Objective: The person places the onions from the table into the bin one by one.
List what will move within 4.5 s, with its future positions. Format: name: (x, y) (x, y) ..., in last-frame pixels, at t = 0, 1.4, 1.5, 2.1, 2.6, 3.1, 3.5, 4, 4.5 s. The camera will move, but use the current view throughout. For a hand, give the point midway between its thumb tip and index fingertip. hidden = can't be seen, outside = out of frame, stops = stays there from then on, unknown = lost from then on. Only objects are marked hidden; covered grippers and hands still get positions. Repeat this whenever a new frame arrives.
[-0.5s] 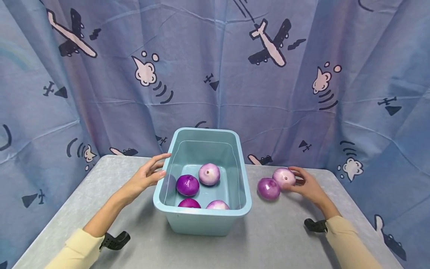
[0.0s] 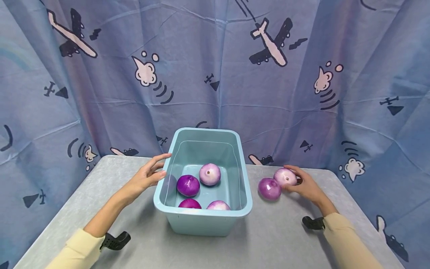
pale purple and white onion: (284, 178) (291, 172) (289, 170) (271, 162) (260, 158) (249, 156) (241, 157) (212, 196) (212, 196)
right hand: (290, 176) (298, 169) (295, 168) (279, 160) (267, 156) (257, 154) (249, 155) (257, 160) (275, 170)

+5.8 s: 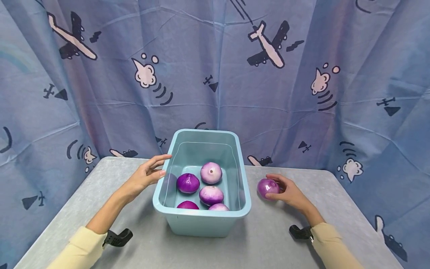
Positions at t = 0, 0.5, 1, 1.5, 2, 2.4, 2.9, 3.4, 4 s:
glossy purple onion: (269, 189) (269, 189) (273, 185) (273, 176) (268, 169) (263, 163) (253, 160) (238, 160) (220, 189)
right hand: (273, 184) (274, 184) (278, 181) (280, 171) (275, 165) (270, 159) (259, 156) (244, 158) (239, 161)

